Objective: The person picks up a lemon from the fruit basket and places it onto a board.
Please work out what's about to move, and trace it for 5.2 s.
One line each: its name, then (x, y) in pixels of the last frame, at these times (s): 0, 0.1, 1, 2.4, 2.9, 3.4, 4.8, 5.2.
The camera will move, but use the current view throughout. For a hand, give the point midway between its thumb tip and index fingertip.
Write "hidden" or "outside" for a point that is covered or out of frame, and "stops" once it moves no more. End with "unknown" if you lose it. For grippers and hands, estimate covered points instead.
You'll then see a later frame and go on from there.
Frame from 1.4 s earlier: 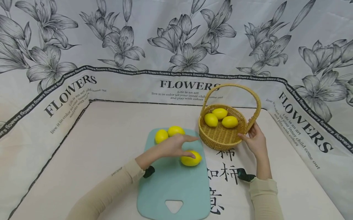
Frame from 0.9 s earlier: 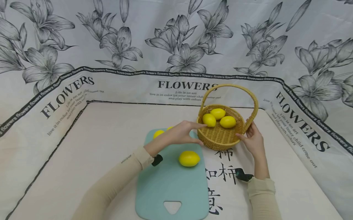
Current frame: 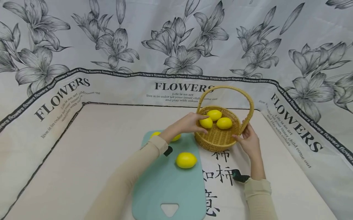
yellow lemon: (206, 122) (206, 122) (207, 122) (209, 123) (209, 123) (211, 124) (216, 130) (214, 135)
left hand: (214, 124) (214, 123) (216, 121) (216, 122) (216, 123) (217, 123) (222, 130) (219, 134)

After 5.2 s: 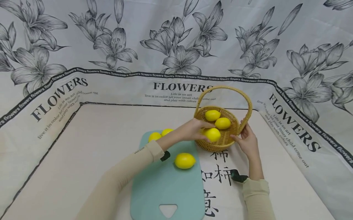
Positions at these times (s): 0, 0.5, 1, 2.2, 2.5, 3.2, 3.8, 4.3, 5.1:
yellow lemon: (212, 135) (206, 140) (194, 147) (156, 159) (155, 160) (157, 160) (155, 161) (154, 165) (158, 166)
left hand: (218, 134) (211, 140) (201, 146) (165, 158) (163, 160) (164, 159) (165, 160) (165, 162) (169, 157)

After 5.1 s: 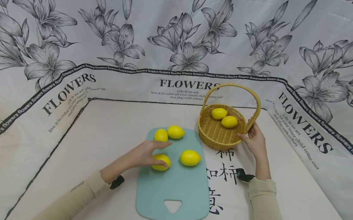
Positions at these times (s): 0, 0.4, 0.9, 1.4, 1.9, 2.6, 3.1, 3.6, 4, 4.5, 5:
left hand: (175, 155) (181, 148) (195, 135) (212, 124) (230, 120) (237, 118) (237, 118) (235, 120) stops

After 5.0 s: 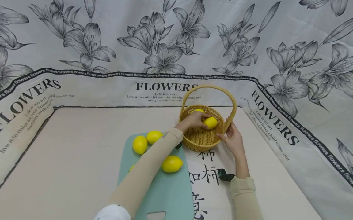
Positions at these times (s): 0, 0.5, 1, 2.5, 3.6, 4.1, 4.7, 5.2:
yellow lemon: (210, 122) (210, 122) (210, 121) (208, 127) (189, 152) (177, 175) (171, 187) (170, 186)
left hand: (215, 122) (216, 121) (215, 120) (212, 126) (194, 151) (182, 172) (177, 184) (177, 182)

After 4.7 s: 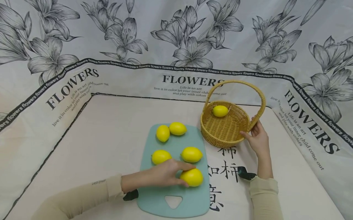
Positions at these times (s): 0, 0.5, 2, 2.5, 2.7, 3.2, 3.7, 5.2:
left hand: (198, 176) (198, 174) (200, 171) (203, 151) (206, 144) (213, 130) (217, 121) (232, 110)

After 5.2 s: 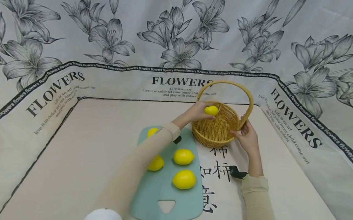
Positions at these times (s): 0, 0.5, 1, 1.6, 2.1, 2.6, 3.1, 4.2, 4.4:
yellow lemon: (211, 111) (212, 110) (213, 110) (213, 111) (215, 113) (215, 114) (215, 115) (215, 116) (211, 119)
left hand: (221, 110) (222, 111) (223, 111) (221, 112) (220, 113) (220, 113) (221, 114) (220, 115) (215, 117)

